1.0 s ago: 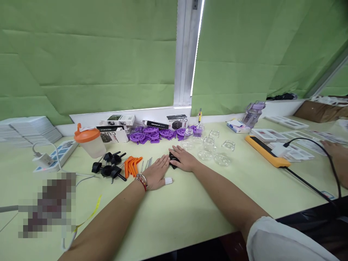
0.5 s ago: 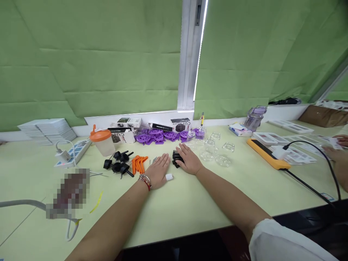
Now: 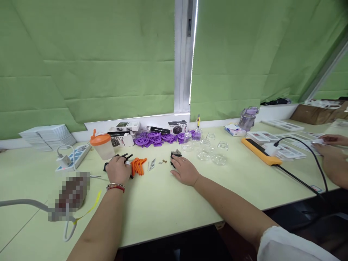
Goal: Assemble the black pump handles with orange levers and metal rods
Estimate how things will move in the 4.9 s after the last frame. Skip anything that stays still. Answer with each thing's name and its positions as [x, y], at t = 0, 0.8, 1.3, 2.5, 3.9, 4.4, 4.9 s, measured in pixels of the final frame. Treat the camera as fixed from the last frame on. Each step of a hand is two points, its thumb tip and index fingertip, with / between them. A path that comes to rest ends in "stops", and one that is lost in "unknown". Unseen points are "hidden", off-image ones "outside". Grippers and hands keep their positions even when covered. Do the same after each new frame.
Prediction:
black pump handle with metal rod: [117, 168] [118, 166] [119, 167] [117, 163] [154, 175] stops
left hand: [126, 162]/[126, 159] [123, 166]/[120, 163] [121, 166]/[118, 161] [120, 165]/[118, 159] [149, 181]/[162, 175] [159, 176]/[160, 178] [159, 176]/[159, 177]
right hand: [172, 171]/[171, 160] [173, 169]/[173, 167] [181, 161]/[178, 159] [169, 160]/[165, 160] [175, 165]/[177, 164] stops

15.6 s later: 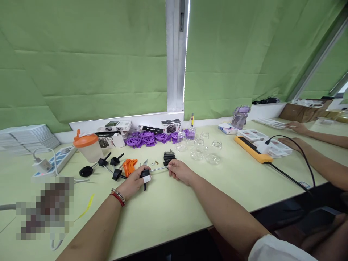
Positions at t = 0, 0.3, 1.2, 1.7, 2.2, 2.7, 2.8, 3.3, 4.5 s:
left hand: [151, 177]/[152, 171] [151, 177]/[152, 172] [151, 176]/[152, 171] [151, 177]/[152, 171] [151, 176]/[152, 171] [148, 171]/[151, 168] [147, 169]/[150, 170] [149, 172]/[149, 170] [149, 172]/[151, 172]

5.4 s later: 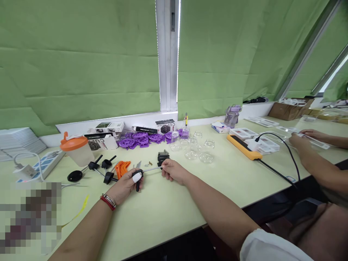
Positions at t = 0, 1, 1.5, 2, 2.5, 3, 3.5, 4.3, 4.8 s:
black pump handle with metal rod: [139, 175] [142, 180] [139, 174] [142, 167] [149, 149] [148, 151] [143, 151] stops
black pump handle with metal rod: [109, 178] [109, 178] [109, 178] [109, 178] [110, 176] [107, 172] [110, 167] [126, 174] [136, 179]
left hand: [143, 174]/[144, 175] [147, 184]/[147, 177] [145, 176]/[143, 173] [142, 174]/[140, 165] [115, 172]/[110, 173] [113, 172]/[110, 173] [116, 166]/[115, 164] [133, 173]/[134, 167] [143, 181]/[144, 176]
right hand: [162, 167]/[163, 168] [163, 165]/[163, 166] [157, 169]/[158, 167] [153, 168]/[152, 168] [156, 150]/[157, 152] [156, 153]/[157, 154] [152, 153]/[153, 154] [155, 160]/[156, 160] [163, 171]/[165, 169]

